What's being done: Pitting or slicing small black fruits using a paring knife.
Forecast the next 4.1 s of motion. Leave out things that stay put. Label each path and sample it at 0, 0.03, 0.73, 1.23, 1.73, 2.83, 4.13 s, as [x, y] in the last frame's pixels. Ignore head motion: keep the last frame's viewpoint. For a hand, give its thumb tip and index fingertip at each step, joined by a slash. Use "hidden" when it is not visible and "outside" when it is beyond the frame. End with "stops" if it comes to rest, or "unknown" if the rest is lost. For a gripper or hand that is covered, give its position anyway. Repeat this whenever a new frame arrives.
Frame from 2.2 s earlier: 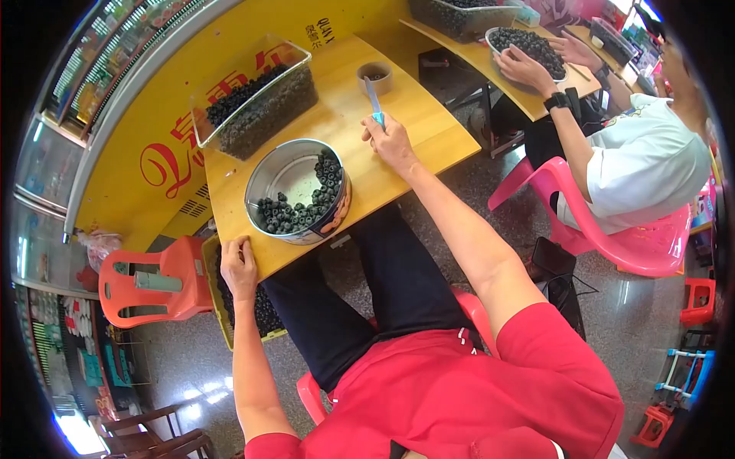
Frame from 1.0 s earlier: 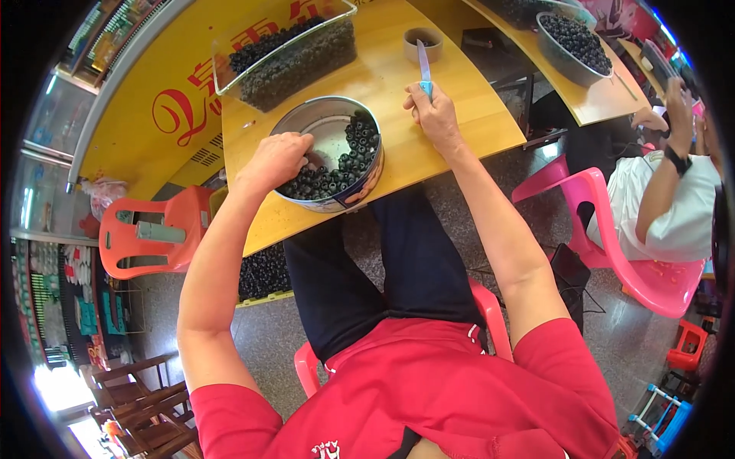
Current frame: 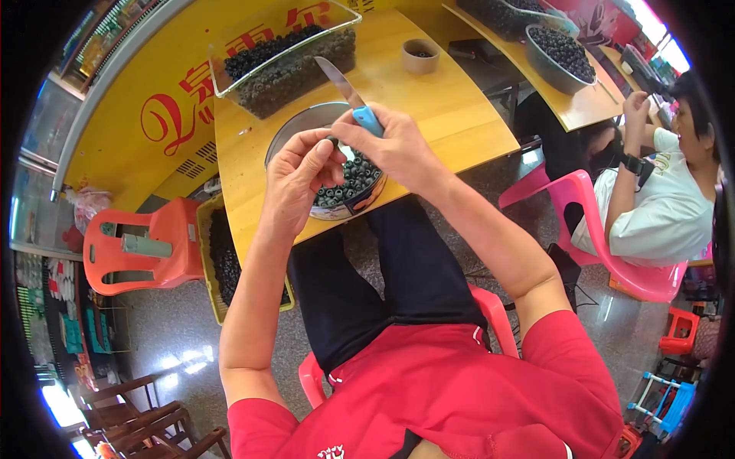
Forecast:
blue-handled paring knife: [357, 104] [355, 104] [340, 109] [336, 112] [329, 155] [323, 127] [358, 140]
small black fruit: [333, 142] [333, 144] [316, 147] [317, 147] [315, 150] [306, 154] [301, 156]
left hand: [326, 141]/[336, 135] [325, 142]/[335, 136] [313, 155]/[311, 146] [318, 154]/[318, 146] [312, 158]/[315, 150] [308, 164]/[307, 146] [300, 163]/[301, 153]
right hand: [342, 125]/[341, 125] [334, 128]/[333, 127] [323, 136]/[325, 144] [323, 134]/[323, 141] [339, 160]/[335, 145] [312, 144]/[321, 164] [352, 146]/[357, 138]

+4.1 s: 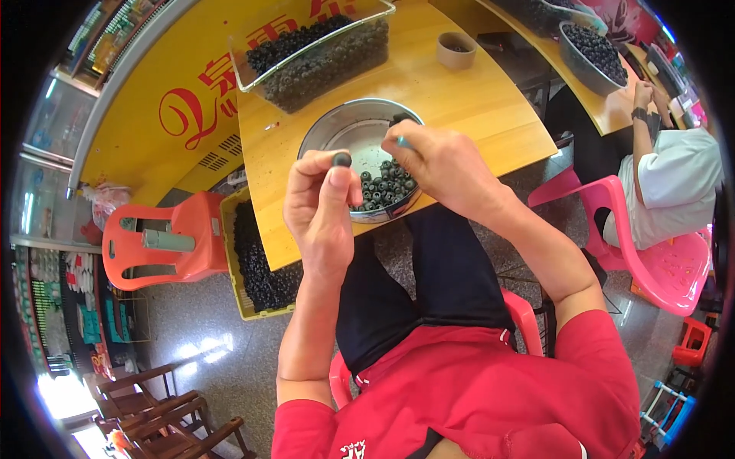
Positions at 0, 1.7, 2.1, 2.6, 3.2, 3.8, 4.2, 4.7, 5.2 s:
blue-handled paring knife: [400, 141] [430, 109] [400, 100] [405, 106] [382, 151] [377, 151] [376, 150] [376, 134] [431, 100]
small black fruit: hidden [368, 145] [375, 144] [375, 147] [363, 146] [361, 148] [360, 148] [360, 164] [328, 141]
left hand: [341, 167]/[342, 156] [371, 153]/[359, 143] [383, 155]/[369, 139] [374, 158]/[369, 139] [363, 158]/[360, 152] [361, 159]/[358, 147] [360, 160]/[356, 149] [364, 174]/[356, 160] [319, 142]/[331, 142]
right hand: [394, 147]/[398, 138] [414, 123]/[408, 140] [378, 129]/[377, 136] [383, 134]/[381, 143] [394, 162]/[389, 142] [396, 158]/[389, 140] [394, 158]/[387, 138] [375, 152]/[385, 165] [412, 118]/[405, 141]

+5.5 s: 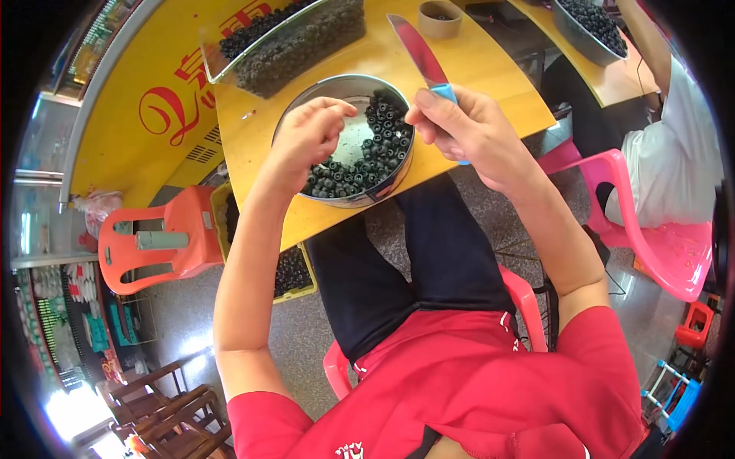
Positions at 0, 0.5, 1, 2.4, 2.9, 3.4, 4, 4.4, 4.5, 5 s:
blue-handled paring knife: [436, 81] [436, 90] [378, 85] [364, 138] [357, 138] [368, 113] [356, 109] [347, 153] [349, 151] hidden
small black fruit: hidden hidden [346, 128] [334, 134] [334, 137] [308, 153] [331, 151] stops
left hand: [340, 112]/[351, 117] [363, 142]/[352, 135] [354, 136]/[343, 125] [329, 146]/[330, 132] [329, 147]/[330, 132] [303, 169]/[300, 153] [332, 161]/[324, 148] [321, 157]/[330, 141] [324, 162]/[336, 141] [324, 160]/[337, 142]
right hand: [423, 95]/[412, 120] [423, 104]/[414, 122] [357, 116]/[354, 124] [378, 147]/[380, 133] [381, 146]/[374, 129] [373, 138]/[381, 138] [342, 143]/[352, 159] [368, 154]/[360, 134] [372, 153]/[361, 133] unknown

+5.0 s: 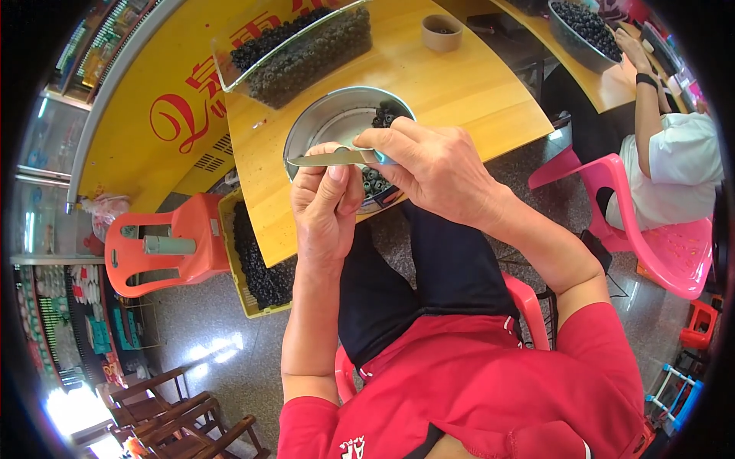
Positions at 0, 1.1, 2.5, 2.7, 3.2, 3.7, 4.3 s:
blue-handled paring knife: hidden [377, 114] [389, 143] [377, 126] [380, 114] [389, 108] [383, 124]
small black fruit: [341, 154] [357, 159] [354, 149] [360, 154] [359, 154] [367, 159] [358, 157]
left hand: [336, 166]/[347, 150] [364, 172]/[348, 161] [351, 160]/[345, 149] [363, 165]/[351, 153] [357, 161]/[346, 146] [373, 169]/[360, 155] [359, 167]/[353, 156]

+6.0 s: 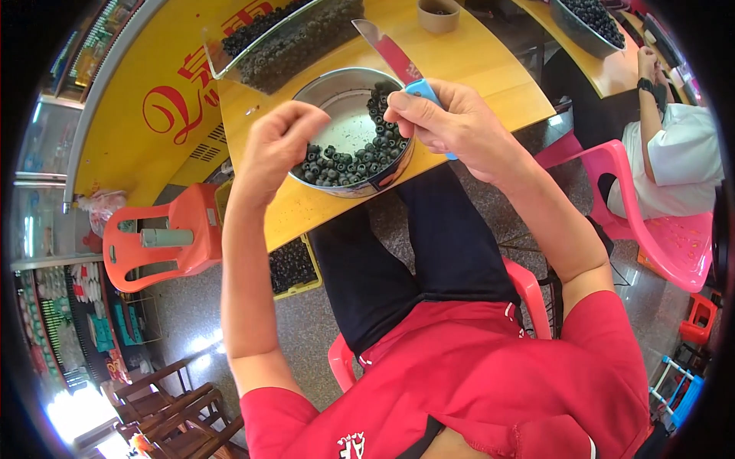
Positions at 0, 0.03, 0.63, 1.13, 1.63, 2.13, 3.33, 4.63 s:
blue-handled paring knife: [413, 79] [414, 80] [416, 86] [423, 83] [397, 77] [394, 77] [403, 109] [426, 88]
small black fruit: hidden hidden hidden hidden [373, 122] [371, 125] [337, 143] hidden
left hand: [300, 112]/[308, 121] [318, 119]/[320, 125] [350, 142]/[342, 133] [368, 125]/[361, 115] [383, 131]/[361, 117] [373, 133]/[368, 123] [333, 155]/[337, 138] [219, 264]/[228, 259]
right hand: [396, 100]/[393, 119] [398, 100]/[394, 119] [401, 103]/[400, 120] [410, 100]/[406, 116] [376, 104]/[373, 115] [372, 105]/[374, 119] [397, 120]/[403, 114] [419, 100]/[414, 113]

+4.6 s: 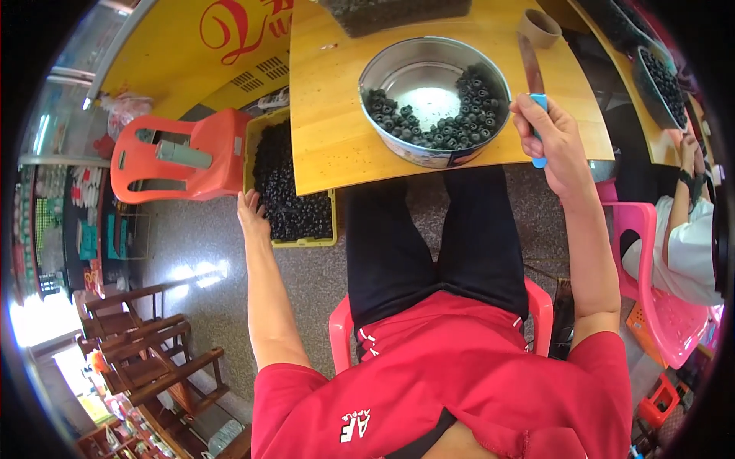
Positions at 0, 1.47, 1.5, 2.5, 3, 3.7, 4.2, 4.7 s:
blue-handled paring knife: [536, 93] [529, 81] [529, 81] [489, 110] [486, 109] [497, 91] [503, 84] [544, 98]
small black fruit: hidden [489, 97] [488, 98] [481, 101] [480, 103] [460, 110] [464, 106] hidden
left hand: [241, 189]/[252, 187] [481, 101]/[481, 91] [483, 104]/[481, 94] [477, 108]/[474, 100] [477, 111]/[472, 97] [457, 120]/[455, 107] [454, 117]/[454, 98] [436, 106]/[427, 103]
right hand: [527, 100]/[516, 110] [505, 98]/[498, 92] [505, 99]/[497, 93] [502, 123]/[507, 112] [502, 123]/[506, 109] [491, 113]/[497, 109] [491, 100]/[477, 116] [532, 106]/[517, 116]

